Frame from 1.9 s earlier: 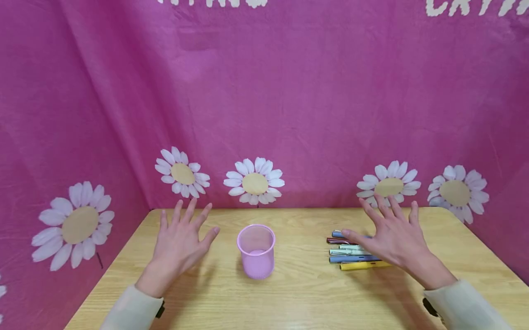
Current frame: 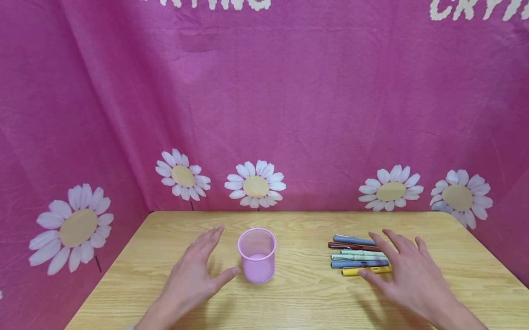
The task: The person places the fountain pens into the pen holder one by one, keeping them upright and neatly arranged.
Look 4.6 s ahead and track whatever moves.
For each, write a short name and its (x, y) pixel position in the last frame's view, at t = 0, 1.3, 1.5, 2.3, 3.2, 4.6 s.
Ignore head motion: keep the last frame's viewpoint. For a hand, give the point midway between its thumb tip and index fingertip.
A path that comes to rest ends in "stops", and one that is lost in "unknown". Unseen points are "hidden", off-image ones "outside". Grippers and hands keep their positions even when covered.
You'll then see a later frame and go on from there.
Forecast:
yellow fountain pen: (367, 270) (367, 270) (367, 270) (367, 271) (364, 278) (359, 288)
left hand: (235, 244) (252, 236) (253, 237) stops
right hand: (363, 248) (359, 269) (359, 270) (358, 272) (359, 277) (353, 283)

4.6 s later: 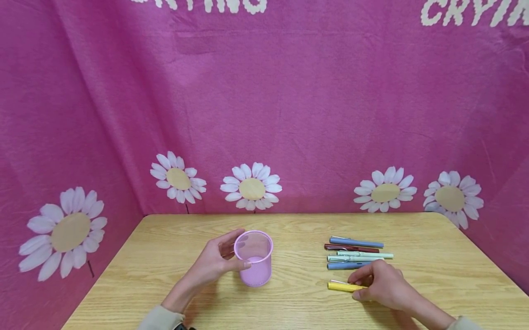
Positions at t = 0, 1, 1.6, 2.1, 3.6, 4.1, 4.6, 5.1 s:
yellow fountain pen: (355, 289) (349, 283) (329, 262) (317, 246) (261, 222) (256, 231) (253, 240) (253, 244)
right hand: (349, 284) (344, 279) (327, 260) (310, 239) (263, 216) (259, 224) (256, 231) (255, 236)

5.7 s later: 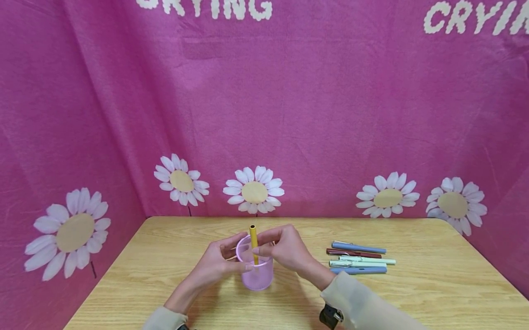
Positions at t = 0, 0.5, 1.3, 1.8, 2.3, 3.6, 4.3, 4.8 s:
right hand: (257, 242) (258, 242) (296, 239) (326, 252) (342, 262) (351, 268) (349, 272) (348, 276)

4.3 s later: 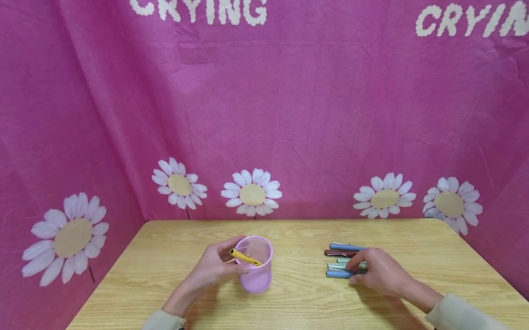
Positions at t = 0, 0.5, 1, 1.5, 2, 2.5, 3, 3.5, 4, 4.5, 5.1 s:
blue fountain pen: (351, 274) (350, 278) (350, 284) (347, 289) (348, 289) (348, 290) (345, 291) (343, 288) (337, 278) (331, 270) (326, 262)
right hand: (347, 273) (346, 277) (344, 281) (340, 287) (340, 287) (340, 289) (338, 290) (337, 286) (331, 277) (325, 267) (319, 257)

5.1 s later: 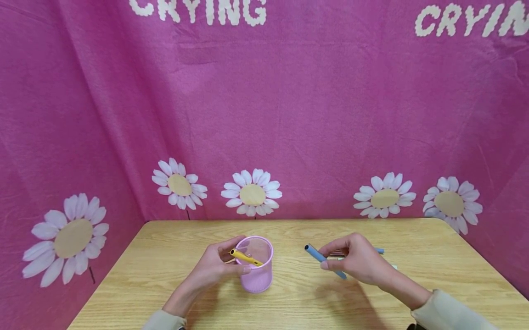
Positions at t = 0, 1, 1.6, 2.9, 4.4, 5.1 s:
blue fountain pen: (326, 261) (312, 249) (296, 241) (259, 233) (258, 249) (258, 251)
right hand: (319, 257) (308, 241) (295, 235) (261, 226) (258, 243) (258, 246)

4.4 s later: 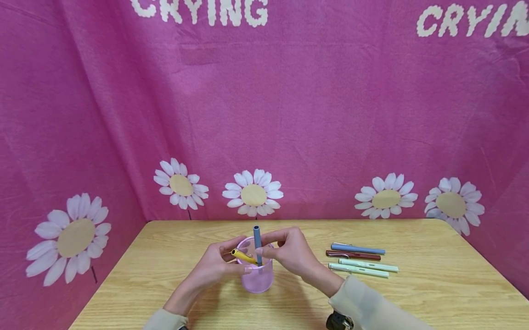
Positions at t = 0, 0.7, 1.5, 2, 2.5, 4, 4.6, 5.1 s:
blue fountain pen: (259, 249) (259, 251) (250, 262) stops
right hand: (259, 243) (259, 246) (264, 244) (288, 241) (317, 246) (349, 268) (347, 269) (349, 274)

